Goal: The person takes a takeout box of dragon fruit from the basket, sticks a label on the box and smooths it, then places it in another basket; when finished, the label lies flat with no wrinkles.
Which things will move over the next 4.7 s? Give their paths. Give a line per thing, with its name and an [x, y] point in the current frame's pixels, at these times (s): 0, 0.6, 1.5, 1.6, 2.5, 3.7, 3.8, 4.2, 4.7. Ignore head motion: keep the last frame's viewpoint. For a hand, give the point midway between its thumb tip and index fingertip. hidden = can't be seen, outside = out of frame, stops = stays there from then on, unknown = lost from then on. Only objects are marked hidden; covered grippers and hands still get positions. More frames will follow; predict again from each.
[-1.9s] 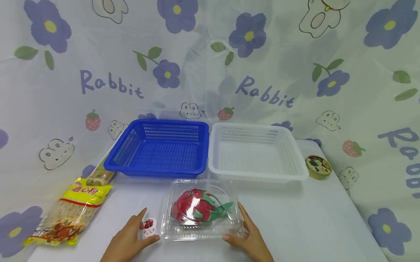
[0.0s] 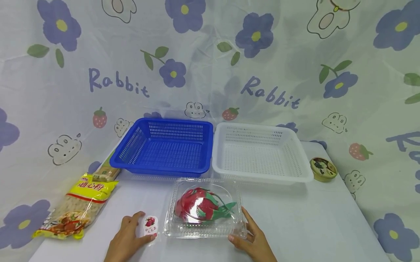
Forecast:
white and red dragon fruit label: [150, 226] [149, 229] [149, 217] [150, 216] [193, 221] [209, 235] [210, 234] [214, 226] [213, 227]
left hand: [144, 229] [146, 235] [140, 215] [140, 214] [186, 219] [199, 227] [198, 228] [201, 236] [201, 242]
right hand: [232, 223] [232, 223] [237, 223] [241, 221] [207, 235] [197, 242] [197, 242] [202, 233] [201, 234]

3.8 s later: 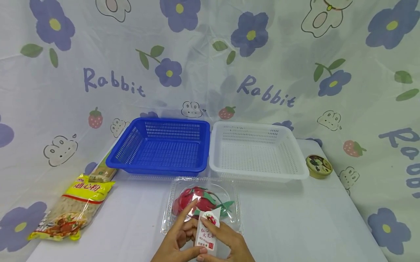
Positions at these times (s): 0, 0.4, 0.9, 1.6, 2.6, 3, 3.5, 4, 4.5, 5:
white and red dragon fruit label: [207, 231] [212, 224] [210, 225] [207, 227] [213, 218] [209, 213] [212, 197] [211, 194] [211, 202] [211, 203]
white label backing paper: hidden hidden hidden hidden [195, 231] [185, 236] [165, 220] [147, 204] [148, 210] [151, 212]
left hand: [195, 226] [199, 234] [198, 240] [198, 242] [183, 240] [168, 240] [150, 227] [136, 208] [137, 215] [139, 218]
right hand: [195, 240] [200, 231] [198, 232] [194, 234] [208, 212] [208, 201] [211, 189] [210, 193] [207, 204] [205, 208]

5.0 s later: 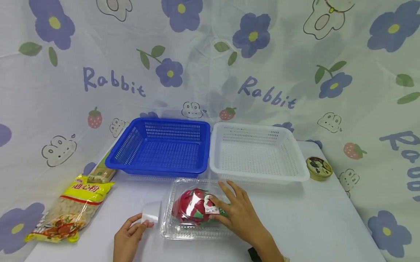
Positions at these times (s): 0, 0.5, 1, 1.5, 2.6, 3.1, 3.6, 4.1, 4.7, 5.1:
white label backing paper: [151, 213] [151, 224] [151, 223] [151, 223] hidden hidden hidden hidden hidden hidden
left hand: [139, 220] [139, 228] [136, 230] [138, 218] [167, 208] [169, 210] [172, 213] [174, 214] stops
right hand: [206, 210] [206, 210] [205, 207] [202, 213] [227, 213] [230, 217] stops

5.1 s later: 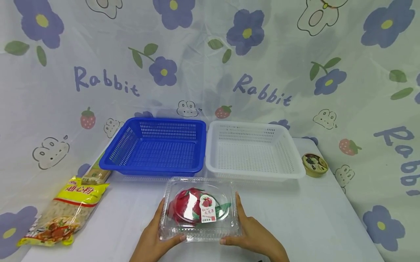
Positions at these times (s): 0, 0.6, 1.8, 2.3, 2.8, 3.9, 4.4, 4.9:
clear plastic box of dragon fruit: [200, 209] [200, 210] [202, 207] [203, 204] [204, 202] [208, 198] [210, 195] [213, 189]
white and red dragon fruit label: [207, 208] [207, 210] [211, 207] [213, 204] [213, 202] [217, 198] [219, 195] [221, 190]
left hand: [170, 217] [169, 220] [170, 215] [172, 213] [174, 211] [176, 205] [178, 201] [181, 197]
right hand: [227, 217] [228, 219] [232, 215] [232, 213] [233, 211] [236, 207] [238, 203] [239, 199]

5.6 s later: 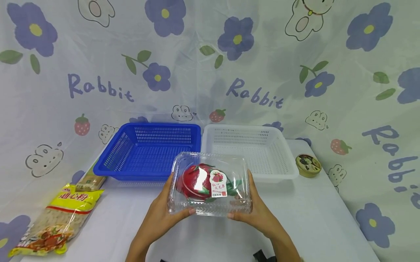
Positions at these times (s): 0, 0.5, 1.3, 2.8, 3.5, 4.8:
clear plastic box of dragon fruit: [210, 184] [211, 179] [215, 170] [221, 156] [226, 152] [232, 148]
white and red dragon fruit label: [219, 183] [219, 178] [222, 169] [228, 154] [232, 149] [240, 145]
left hand: [178, 191] [180, 186] [184, 175] [191, 160] [195, 155] [199, 161]
right hand: [236, 192] [236, 186] [238, 177] [244, 163] [247, 157] [254, 153]

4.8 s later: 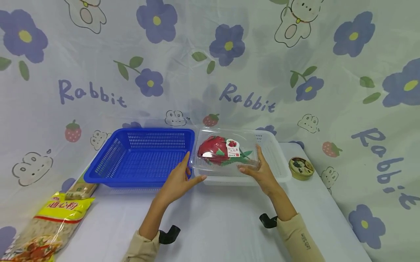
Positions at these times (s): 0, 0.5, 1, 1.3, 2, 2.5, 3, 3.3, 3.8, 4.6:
left hand: [192, 165] [195, 173] [199, 171] stops

